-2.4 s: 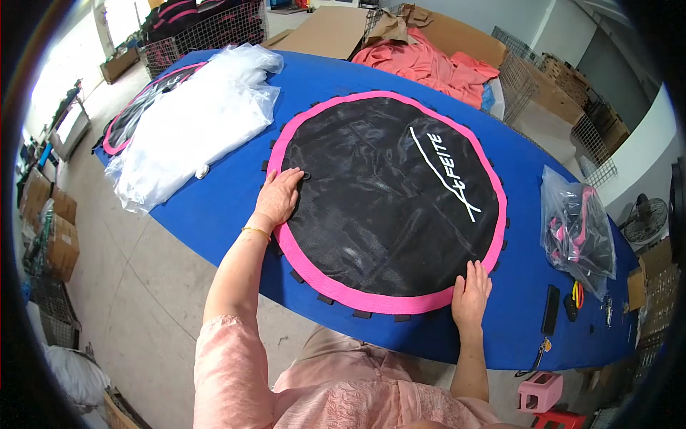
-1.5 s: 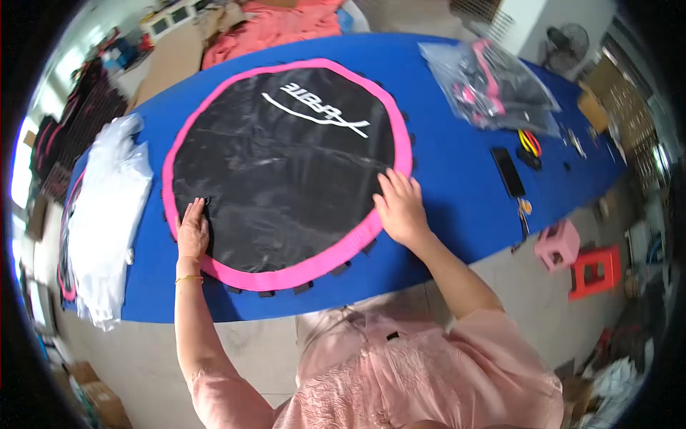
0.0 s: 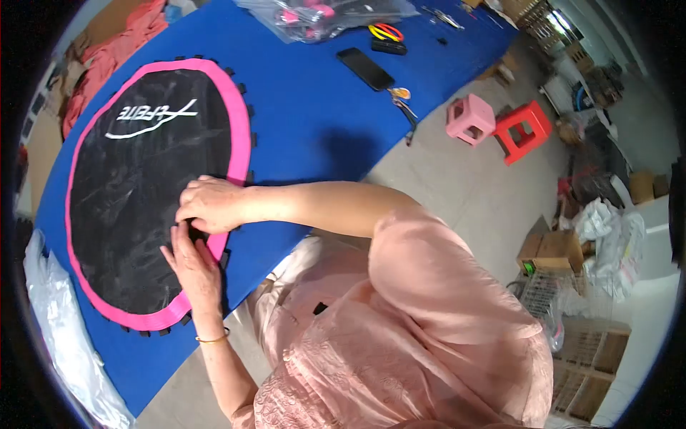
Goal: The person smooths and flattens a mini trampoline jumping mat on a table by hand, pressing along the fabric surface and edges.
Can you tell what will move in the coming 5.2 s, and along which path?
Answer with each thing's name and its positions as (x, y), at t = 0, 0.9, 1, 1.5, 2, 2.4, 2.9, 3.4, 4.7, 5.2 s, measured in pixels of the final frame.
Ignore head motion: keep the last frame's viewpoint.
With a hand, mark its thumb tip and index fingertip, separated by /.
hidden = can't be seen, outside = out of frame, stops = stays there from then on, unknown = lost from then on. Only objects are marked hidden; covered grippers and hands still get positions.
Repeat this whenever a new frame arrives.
small black plastic hook: (193, 225) (206, 191) (209, 164) (218, 176) (213, 183) (215, 178) (216, 188) (184, 257) (167, 293) (163, 306)
left hand: (196, 241)/(182, 220) (194, 283)/(178, 274) (195, 283)/(179, 274) (195, 284)/(181, 276) (195, 283)/(181, 275) (194, 283)/(182, 277) (195, 283)/(182, 277) (196, 288)/(184, 284) (193, 304)/(178, 298) (177, 316)/(165, 313)
right hand: (198, 226)/(188, 221) (207, 193)/(206, 189) (211, 166)/(210, 161) (219, 175)/(220, 174) (212, 177)/(212, 175) (216, 177)/(213, 170) (218, 187)/(215, 181) (187, 256)/(178, 250) (167, 288)/(160, 288) (163, 300)/(157, 302)

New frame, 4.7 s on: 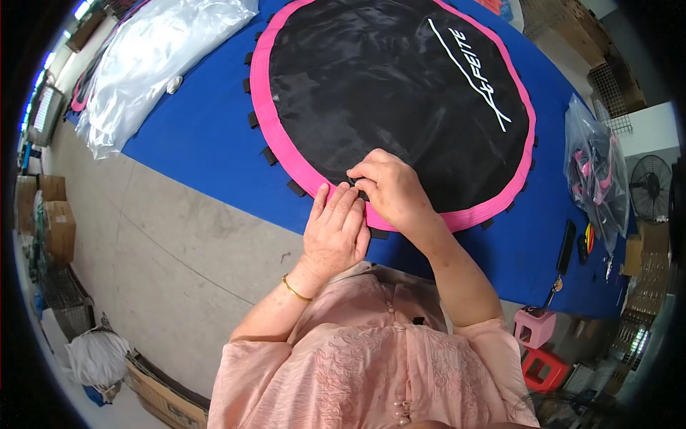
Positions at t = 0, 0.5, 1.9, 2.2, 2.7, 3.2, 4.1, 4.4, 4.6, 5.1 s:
small black plastic hook: (354, 180) (337, 180) (339, 183) (337, 182) (340, 181) (335, 171) (338, 171) (363, 192) (355, 190) (400, 177)
left hand: (362, 220)/(360, 200) (332, 202)/(328, 185) unknown
right hand: (360, 179)/(356, 170) (345, 179)/(337, 171) (349, 180)/(341, 173) (345, 178)/(338, 172) (348, 179)/(342, 171) (343, 173)/(338, 164) (347, 170)/(343, 162) (370, 190)/(365, 182) (365, 188)/(359, 181) (405, 181)/(402, 173)

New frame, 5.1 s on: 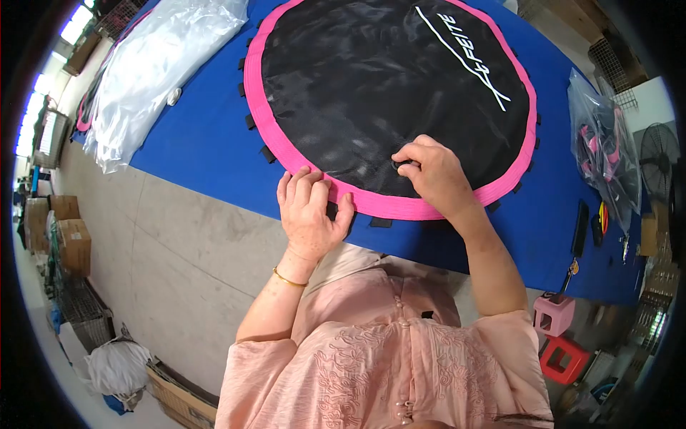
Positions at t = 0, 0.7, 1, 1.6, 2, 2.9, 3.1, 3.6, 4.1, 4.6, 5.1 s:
small black plastic hook: (398, 164) (358, 160) (423, 109) (443, 97) (441, 98) (459, 123) (488, 126) (489, 145) (484, 150) (483, 118) (493, 129)
right hand: (403, 168)/(399, 159) (364, 164)/(362, 158) (424, 112)/(424, 106) (445, 100)/(443, 95) (441, 102)/(439, 96) (460, 127)/(460, 122) (487, 131)/(487, 125) (493, 148)/(491, 142) (486, 153)/(488, 145) (485, 124)/(485, 118) (494, 134)/(495, 128)

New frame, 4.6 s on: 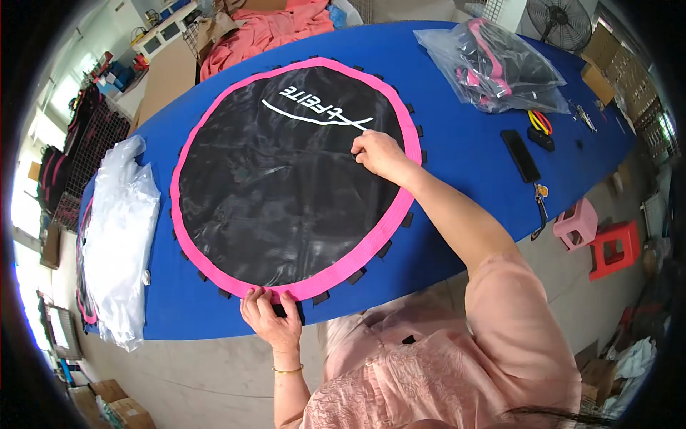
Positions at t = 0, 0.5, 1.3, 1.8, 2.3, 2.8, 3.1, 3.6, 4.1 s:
small black plastic hook: (356, 154) (371, 155) (360, 192) (361, 188) (366, 192) (378, 152) (356, 154) (374, 144) (370, 191)
right hand: (361, 158)/(357, 153) (374, 159)/(372, 152) (368, 196)/(362, 189) (369, 192)/(364, 185) (373, 196)/(371, 188) (382, 159)/(380, 151) (359, 158)/(358, 150) (375, 151)/(374, 143) (375, 196)/(371, 188)

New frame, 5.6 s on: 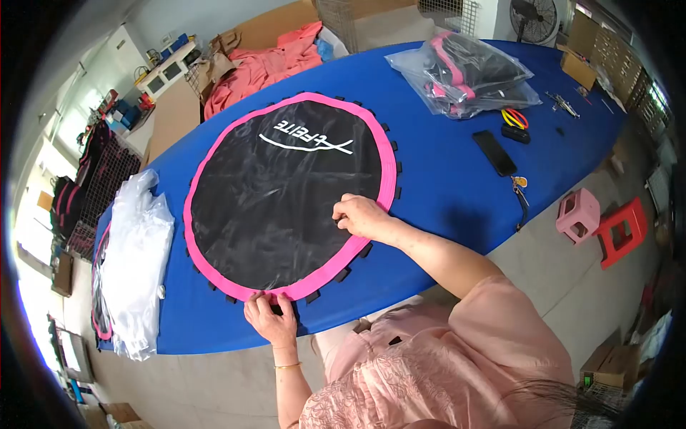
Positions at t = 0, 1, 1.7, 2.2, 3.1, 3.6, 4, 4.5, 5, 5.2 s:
round black trampoline mat with pink border: (282, 191) (282, 191) (287, 191) (310, 181) stops
left hand: (280, 295)/(269, 297) (278, 293)/(266, 295) (349, 264)/(334, 249) (308, 279)/(303, 263) (338, 201)/(330, 184) (344, 222)/(354, 195) (356, 252)/(368, 221) (346, 262)/(358, 228) (323, 279)/(334, 246) (348, 262)/(357, 231)
right hand: (341, 224)/(339, 218) (342, 227)/(340, 226) (378, 164)/(378, 156) (375, 194)/(391, 197) (382, 161)/(383, 160) stops

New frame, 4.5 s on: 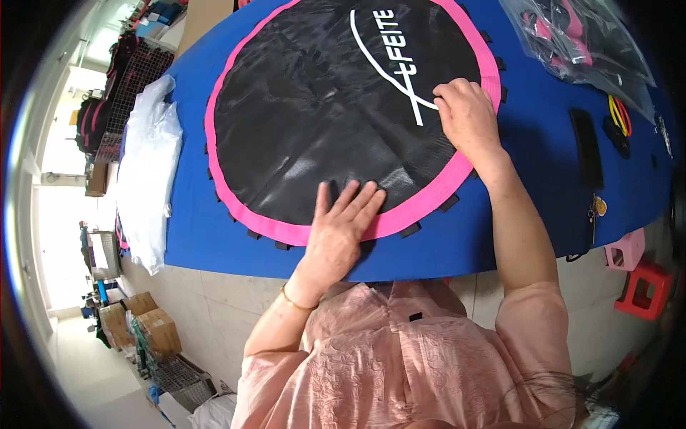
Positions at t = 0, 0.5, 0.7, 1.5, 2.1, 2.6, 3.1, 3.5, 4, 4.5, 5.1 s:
black smartphone with lanyard: (586, 148) (586, 148) (586, 148) (586, 148) (586, 148) (586, 148) (586, 148) (585, 148) (572, 135) (573, 115) (581, 121)
left hand: (352, 230)/(378, 192) (321, 242)/(343, 205) (355, 232)/(376, 195) (307, 202)/(328, 164) (317, 212)/(344, 172) (338, 221)/(370, 190) (297, 235)/(321, 203) (352, 219)/(382, 190) (306, 222)/(325, 188) (287, 222)/(299, 189) (306, 230)/(327, 198)
right hand: (440, 99)/(439, 91) (441, 100)/(439, 91) (442, 99)/(438, 91) (441, 98)/(438, 90) (441, 102)/(437, 95) (440, 104)/(437, 99) (523, 120)/(544, 97) (572, 166)/(605, 155) (563, 161)/(604, 136) (567, 150)/(611, 131) (576, 152)/(614, 135)

